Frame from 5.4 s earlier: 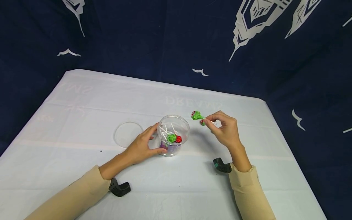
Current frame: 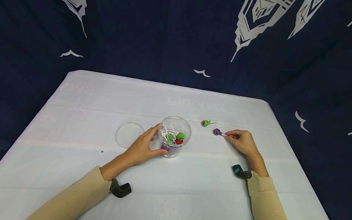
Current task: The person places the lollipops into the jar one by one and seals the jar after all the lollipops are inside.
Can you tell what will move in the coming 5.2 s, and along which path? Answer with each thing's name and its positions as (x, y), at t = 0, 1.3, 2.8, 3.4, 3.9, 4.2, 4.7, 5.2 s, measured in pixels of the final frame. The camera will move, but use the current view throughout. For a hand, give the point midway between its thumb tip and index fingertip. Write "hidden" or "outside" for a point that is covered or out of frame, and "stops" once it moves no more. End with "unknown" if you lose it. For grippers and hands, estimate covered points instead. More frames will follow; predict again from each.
purple-wrapped lollipop: (218, 132) (217, 128) (214, 123) (210, 122) (205, 120) (198, 121) (188, 123) (173, 138)
right hand: (230, 136) (229, 134) (228, 128) (225, 126) (220, 124) (215, 124) (205, 125) (195, 124)

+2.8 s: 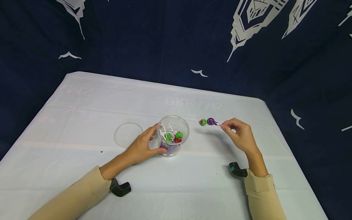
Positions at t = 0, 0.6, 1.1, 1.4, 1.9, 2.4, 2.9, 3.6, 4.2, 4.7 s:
purple-wrapped lollipop: (212, 122) (208, 120) (202, 119) (196, 119) (186, 122) (171, 136) stops
right hand: (226, 126) (222, 125) (218, 122) (212, 123) (202, 124) (193, 123) (194, 121) (199, 120) (206, 119) (212, 116)

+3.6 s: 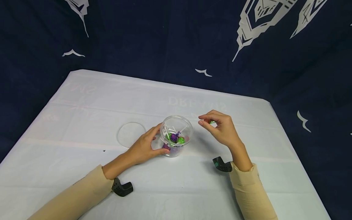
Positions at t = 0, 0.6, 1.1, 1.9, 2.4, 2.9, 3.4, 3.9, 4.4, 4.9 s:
right hand: (203, 121) (210, 120) (217, 117) (219, 120) (219, 123) (219, 121) (219, 121) (218, 123) stops

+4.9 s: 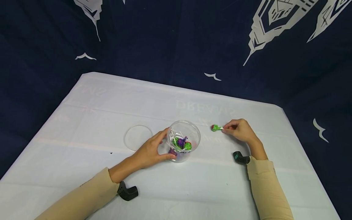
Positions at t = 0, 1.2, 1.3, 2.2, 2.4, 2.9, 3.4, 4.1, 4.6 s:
green-wrapped lollipop: (215, 128) (216, 127) (216, 126) (211, 125) (210, 124) (204, 126) (193, 129) (185, 131) (176, 138)
right hand: (227, 130) (229, 129) (229, 129) (226, 128) (225, 127) (219, 129) (210, 131) (201, 133) (194, 130)

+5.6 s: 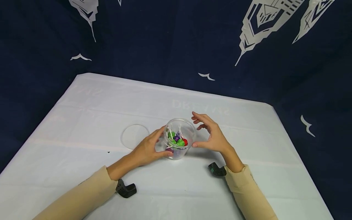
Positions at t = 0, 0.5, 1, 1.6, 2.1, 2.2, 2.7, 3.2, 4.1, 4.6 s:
clear round jar lid: (135, 137) (135, 137) (135, 137) (135, 137) (137, 137) (136, 137) (142, 133) (157, 133) (183, 132) (183, 132)
left hand: (174, 139) (174, 139) (173, 138) (150, 135) (140, 136) (140, 136) (145, 133) (162, 134) (187, 133) (188, 132)
right hand: (196, 128) (187, 136) stops

